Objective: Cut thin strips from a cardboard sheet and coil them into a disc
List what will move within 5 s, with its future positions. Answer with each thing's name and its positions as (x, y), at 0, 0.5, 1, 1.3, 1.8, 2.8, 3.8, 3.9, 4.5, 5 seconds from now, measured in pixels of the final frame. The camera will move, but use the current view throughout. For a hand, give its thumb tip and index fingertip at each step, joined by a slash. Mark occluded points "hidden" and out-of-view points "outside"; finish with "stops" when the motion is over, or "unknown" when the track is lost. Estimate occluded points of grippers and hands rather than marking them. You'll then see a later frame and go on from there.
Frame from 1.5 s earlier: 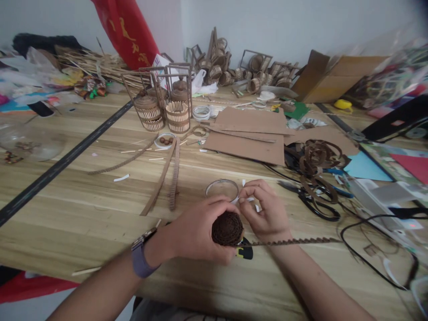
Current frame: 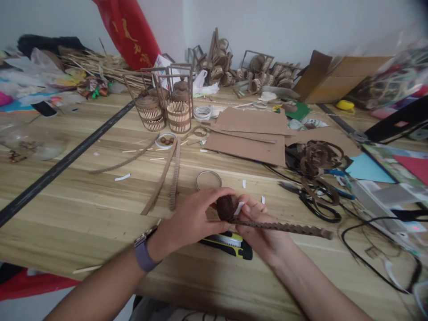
small piece of white tape: (239, 209) (239, 209) (240, 204) (240, 202) (237, 201) (237, 209) (231, 196) (231, 196) stops
left hand: (235, 228)/(236, 194) (235, 230)/(237, 195) (238, 228)/(236, 194) (240, 227)/(237, 195) (235, 223)/(238, 195) (235, 228)/(233, 192) (224, 211)/(230, 188) stops
right hand: (242, 207)/(239, 205) (239, 207)/(239, 207) (241, 203)/(241, 204) (240, 202)/(240, 203) (236, 203)/(239, 203) (233, 219)/(230, 198) (236, 208)/(233, 211) (237, 208)/(232, 208) (237, 209)/(232, 210) (237, 210)/(232, 212)

